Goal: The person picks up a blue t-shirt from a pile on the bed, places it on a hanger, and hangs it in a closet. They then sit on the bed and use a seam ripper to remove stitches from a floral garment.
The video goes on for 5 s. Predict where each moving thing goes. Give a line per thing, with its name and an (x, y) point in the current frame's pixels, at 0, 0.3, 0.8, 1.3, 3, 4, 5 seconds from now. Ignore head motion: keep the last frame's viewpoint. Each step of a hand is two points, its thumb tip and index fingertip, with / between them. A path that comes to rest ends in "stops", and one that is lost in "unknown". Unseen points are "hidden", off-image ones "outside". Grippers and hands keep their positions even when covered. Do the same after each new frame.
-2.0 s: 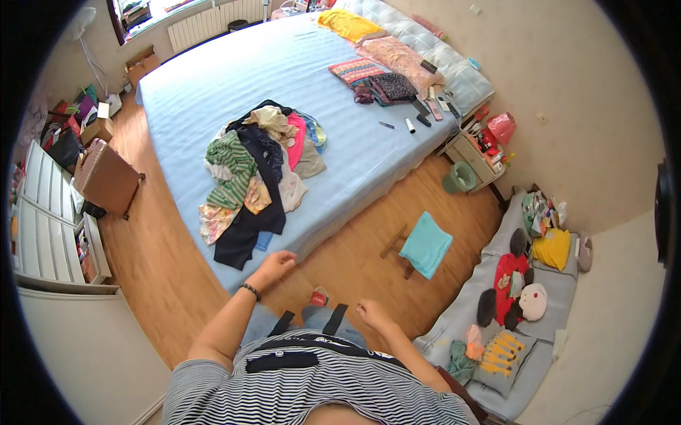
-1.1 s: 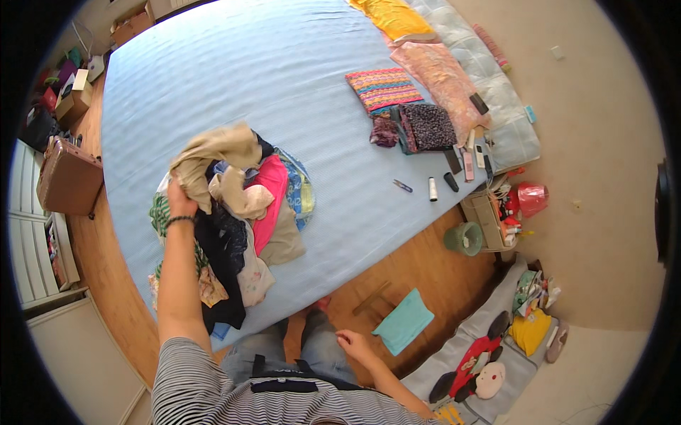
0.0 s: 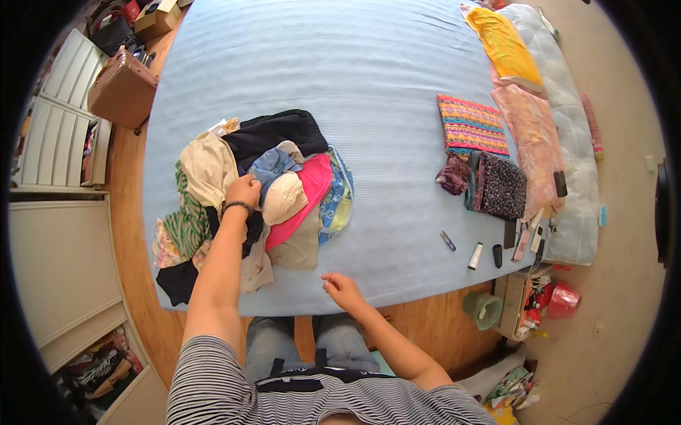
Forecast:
blue t-shirt: (270, 167) (270, 167) (271, 177) (171, 219) (308, 119) (208, 313) hidden
beige garment: (210, 167) (202, 173) (204, 180) (204, 180) hidden hidden hidden
left hand: (256, 185)/(254, 185) (207, 190)/(209, 189) (268, 182)/(258, 182) (176, 165)/(180, 166) (178, 200)/(197, 179) (202, 267)/(217, 260) (60, 261)/(66, 238)
right hand: (325, 284)/(323, 278) (339, 274)/(335, 271) (332, 302)/(328, 298) (326, 263)/(320, 258) unknown

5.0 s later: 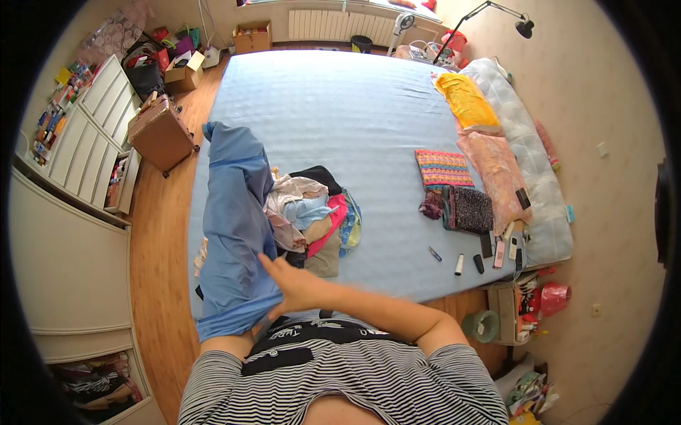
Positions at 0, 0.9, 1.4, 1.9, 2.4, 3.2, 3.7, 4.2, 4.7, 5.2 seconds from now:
blue t-shirt: (236, 234) (295, 250) (279, 228) (309, 252) (312, 223) (308, 262) (315, 271) (270, 297) (214, 375) outside
left hand: (247, 171)/(258, 162) (297, 249)/(299, 233) (282, 225)/(289, 205) (263, 202)/(299, 192) (275, 206)/(327, 210) (384, 289)/(379, 242) (305, 249)/(303, 233) (245, 324)/(226, 295) (169, 403)/(151, 370) outside/(121, 388)
right hand: (275, 314)/(263, 255) (330, 214)/(331, 188) (349, 188)/(328, 191) (354, 177)/(338, 187) (373, 144)/(357, 153) (312, 222)/(302, 216) (338, 247)/(328, 240) (415, 226)/(418, 218) (306, 271)/(308, 263) (153, 393)/(143, 385)

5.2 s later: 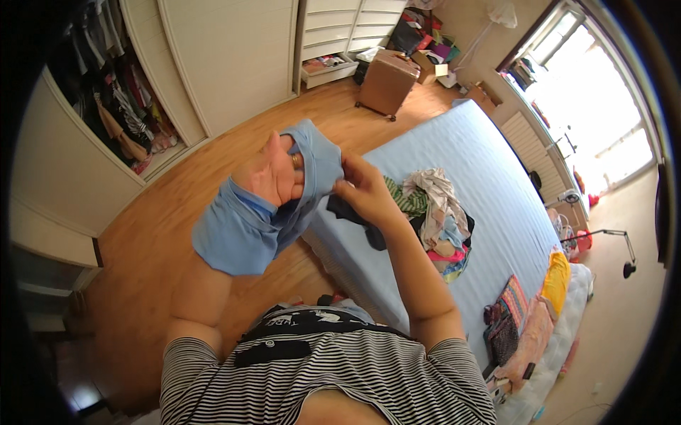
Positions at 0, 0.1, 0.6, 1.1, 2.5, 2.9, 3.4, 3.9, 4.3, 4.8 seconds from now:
blue t-shirt: (261, 223) (259, 217) (302, 182) (294, 188) (325, 181) (334, 180) (305, 154) (210, 117) (132, 118) (108, 115)
left hand: (273, 128)/(316, 135) (254, 119)/(300, 127) (243, 160)/(238, 128) (283, 150)/(279, 120) (243, 140)/(250, 132) (238, 147)/(244, 138) (187, 118)/(191, 106) (81, 91)/(86, 86) (40, 118)/(43, 114) (51, 138)/(52, 129)
right hand: (336, 179)/(334, 164) (355, 143)/(351, 137) (421, 94)/(416, 89) (335, 136)/(331, 139) (422, 125)/(417, 115) (417, 120)/(415, 120) (389, 95)/(388, 87) (288, 5)/(309, 8) (208, 15)/(212, 18) (168, 48)/(172, 50)

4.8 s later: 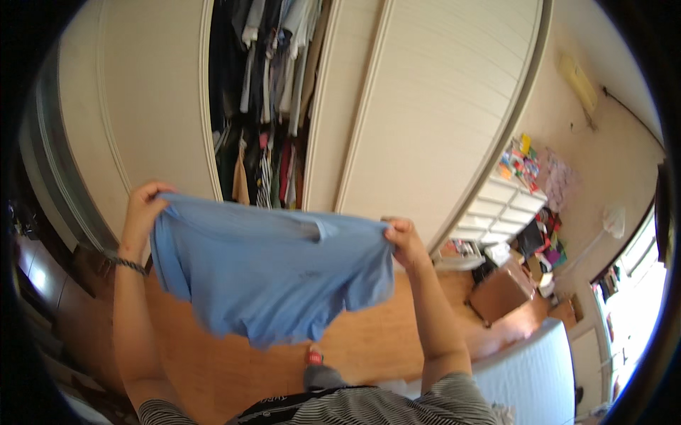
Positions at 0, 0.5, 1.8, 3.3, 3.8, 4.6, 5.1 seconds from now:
blue t-shirt: (271, 271) (272, 215) hidden hidden hidden hidden hidden
gray short-sleeved knit shirt: hidden (256, 9) (244, 9) (223, 11) stops
dark navy shirt: hidden (268, 8) (268, 8) (241, 6) stops
left hand: (167, 203)/(174, 194) (180, 202)/(183, 199) (224, 152)/(226, 156) (225, 140)/(227, 144) stops
right hand: (382, 231)/(384, 235) (320, 182)/(319, 183) outside outside outside stops

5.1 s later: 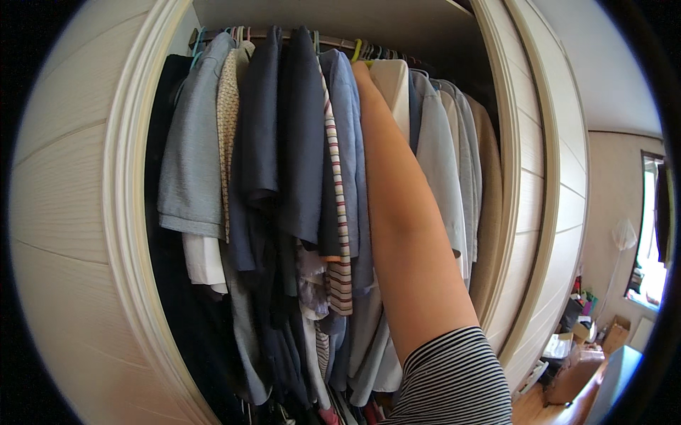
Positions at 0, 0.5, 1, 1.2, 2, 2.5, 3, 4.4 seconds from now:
gray hanger with metal hook: hidden (355, 45) (404, 71) (434, 167) (480, 387) (422, 421) (430, 424) (435, 403)
left hand: outside outside outside outside (371, 414)/(362, 419) (402, 392)/(400, 392) (385, 407)/(389, 399) (422, 395)/(428, 387)
right hand: (337, 66)/(341, 70) (358, 46)/(358, 50) (430, 96)/(424, 85) (431, 248)/(435, 219) (477, 410)/(459, 410) outside outside outside

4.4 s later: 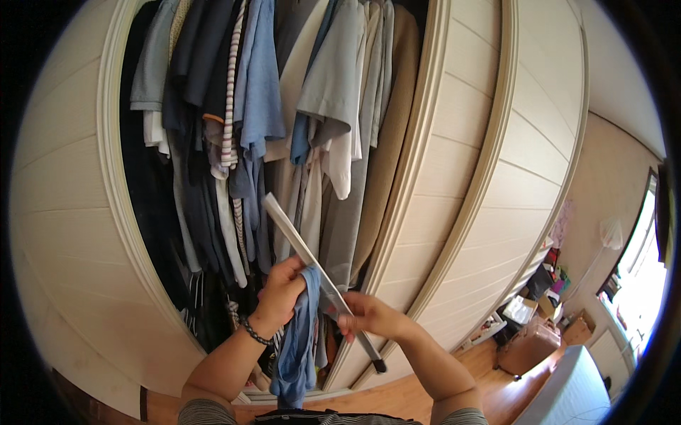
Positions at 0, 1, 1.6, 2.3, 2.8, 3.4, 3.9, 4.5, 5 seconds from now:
blue t-shirt: (298, 340) (279, 319) hidden hidden hidden hidden hidden hidden hidden
gray hanger with metal hook: (325, 285) outside outside hidden hidden hidden hidden hidden hidden
left hand: (311, 270)/(320, 264) (281, 294)/(288, 290) (247, 323)/(255, 318) (241, 305)/(248, 301) (243, 307)/(249, 301) (252, 299)/(265, 296) (253, 304)/(261, 299) (246, 311)/(253, 308) (242, 305)/(254, 302)
right hand: (337, 319)/(331, 315) outside outside outside outside outside outside outside outside

